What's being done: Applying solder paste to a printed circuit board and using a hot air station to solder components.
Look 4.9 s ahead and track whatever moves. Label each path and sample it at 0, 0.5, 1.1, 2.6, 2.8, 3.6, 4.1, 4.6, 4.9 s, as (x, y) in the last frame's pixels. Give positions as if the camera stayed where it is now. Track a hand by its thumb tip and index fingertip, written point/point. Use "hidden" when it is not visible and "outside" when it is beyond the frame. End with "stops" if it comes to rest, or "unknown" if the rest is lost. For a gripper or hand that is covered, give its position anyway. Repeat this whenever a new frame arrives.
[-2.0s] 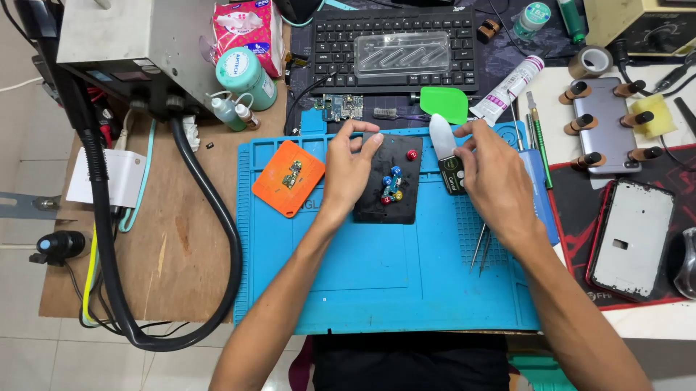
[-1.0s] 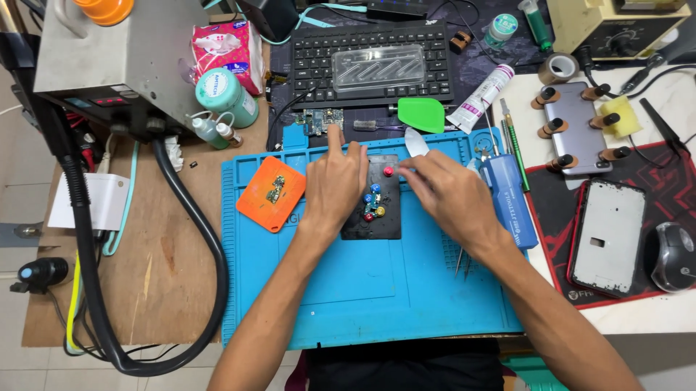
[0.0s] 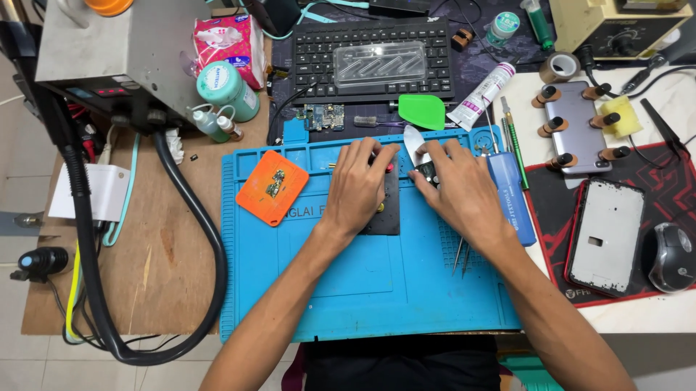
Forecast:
small amber flux bottle: (231, 128) (231, 128) hidden (387, 166) (423, 154) (416, 178) (417, 183) (411, 192) (411, 193)
black metal holder plate: (383, 198) (369, 196) (369, 196) (369, 196) (369, 196) (371, 194) (367, 196) stops
left hand: (378, 160)/(396, 150) (251, 110)/(255, 105) (215, 127)/(199, 114) (347, 132)/(343, 121) (368, 139)/(372, 130) (362, 156)/(364, 153) (360, 143)/(363, 146) (361, 147)/(361, 157) (362, 147)/(362, 156)
right hand: (416, 173)/(421, 151) (341, 150)/(360, 158) (247, 129)/(249, 128) (379, 176)/(385, 150) (412, 162)/(413, 145) (409, 184)/(405, 172) (412, 188)/(408, 173) (404, 199)/(400, 183) (405, 200)/(401, 184)

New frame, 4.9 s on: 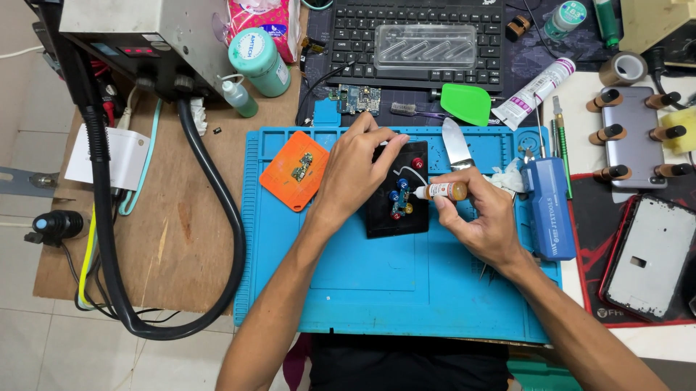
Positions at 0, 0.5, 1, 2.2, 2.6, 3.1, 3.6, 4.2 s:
small amber flux bottle: (445, 190) (444, 190) (443, 191) (441, 194) (441, 195) (439, 197) (440, 199) (464, 168)
right hand: (441, 198)/(438, 180) (439, 196)/(437, 180) (441, 197)/(439, 181) (436, 202)/(434, 185) (437, 201)/(434, 186) (436, 204)/(434, 189) (436, 204)/(434, 191) (456, 172)/(475, 145)

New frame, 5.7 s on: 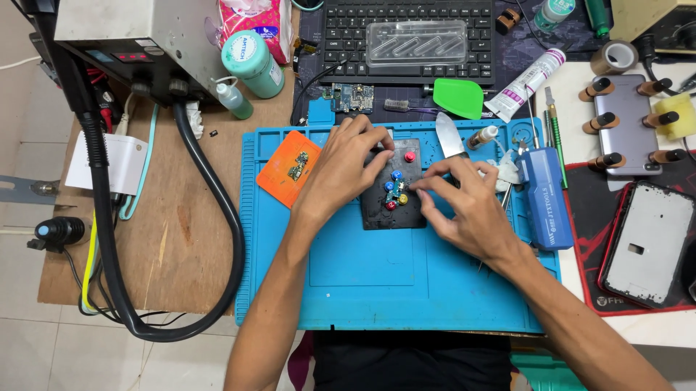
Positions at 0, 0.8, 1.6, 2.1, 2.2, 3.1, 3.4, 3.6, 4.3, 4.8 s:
left hand: (387, 153)/(387, 153) (385, 179)/(383, 181) (389, 179)/(383, 183) (390, 179)/(383, 183) (391, 179)/(383, 183) (391, 181)/(385, 183) (382, 189)/(377, 191) (384, 191)/(380, 196) (385, 192)/(385, 201) (388, 194)/(387, 202)
right hand: (419, 195)/(418, 191) (425, 178)/(413, 168) (401, 173)/(404, 174) (408, 180)/(404, 175) (409, 179)/(405, 176) (411, 170)/(411, 167) (412, 186)/(408, 178) stops

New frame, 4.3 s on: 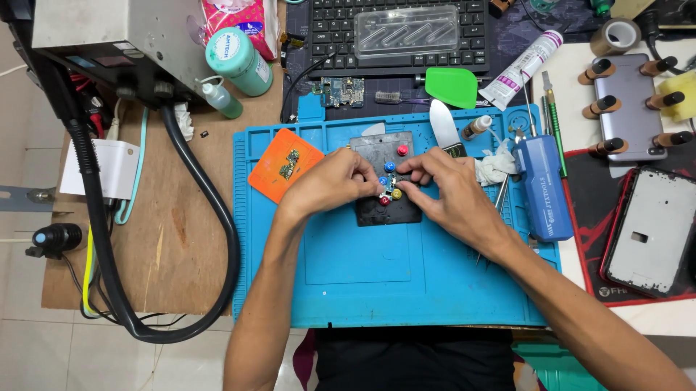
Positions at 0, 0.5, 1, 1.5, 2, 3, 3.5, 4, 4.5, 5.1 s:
left hand: (377, 188)/(378, 197) (380, 190)/(380, 197) (378, 190)/(377, 196) (379, 178)/(382, 173) (382, 182)/(383, 177) (381, 178)/(384, 178) (378, 172)/(387, 166) (380, 174)/(389, 168) (381, 173)/(393, 165) (384, 179)/(392, 167)
right hand: (402, 187)/(400, 172) (404, 183)/(402, 172) (404, 181)/(398, 173) (403, 182)/(398, 173) (396, 204)/(396, 174) stops

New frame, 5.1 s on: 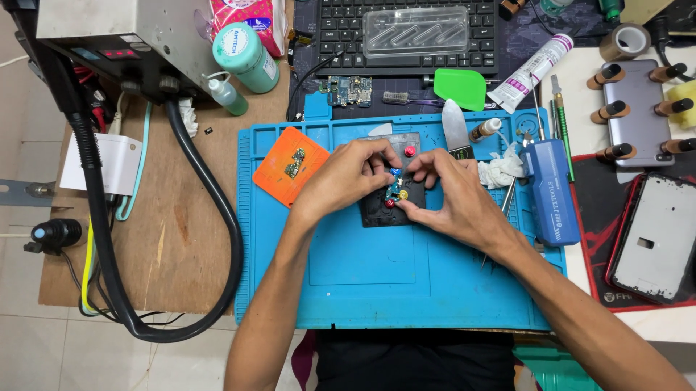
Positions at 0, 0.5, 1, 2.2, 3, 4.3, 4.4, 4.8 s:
red magnetic pin: (410, 151) (409, 152) (409, 157) (406, 172) (406, 173) (404, 173) (403, 172) hidden
right hand: (404, 206)/(409, 169) (402, 207)/(410, 148) (405, 206)/(424, 171) (404, 202)/(425, 179) (406, 203)/(416, 170) (403, 200)/(417, 166) (403, 201)/(409, 166) (404, 200)/(399, 170)

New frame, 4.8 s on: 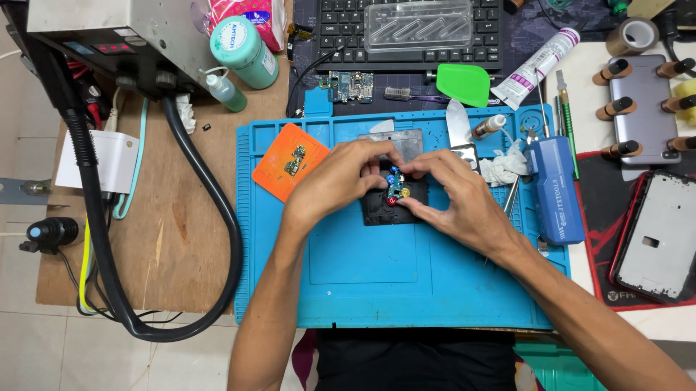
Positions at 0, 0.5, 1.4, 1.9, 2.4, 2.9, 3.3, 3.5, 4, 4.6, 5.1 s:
left hand: (385, 180)/(402, 166) (390, 181)/(396, 168) (388, 184)/(400, 167) (382, 206)/(404, 144) (384, 206)/(410, 141) (387, 206)/(403, 167) (388, 207)/(409, 155) (396, 215)/(407, 154) (392, 210)/(409, 151) (394, 211)/(409, 159) (381, 181)/(404, 148)
right hand: (406, 199)/(402, 168) (406, 200)/(402, 168) (407, 203)/(404, 164) (408, 196)/(403, 164) (405, 197)/(408, 178) (411, 193)/(410, 189) (411, 194)/(411, 188) (410, 195)/(411, 189) (410, 195)/(409, 189) (410, 194)/(410, 187) (412, 193)/(413, 164)

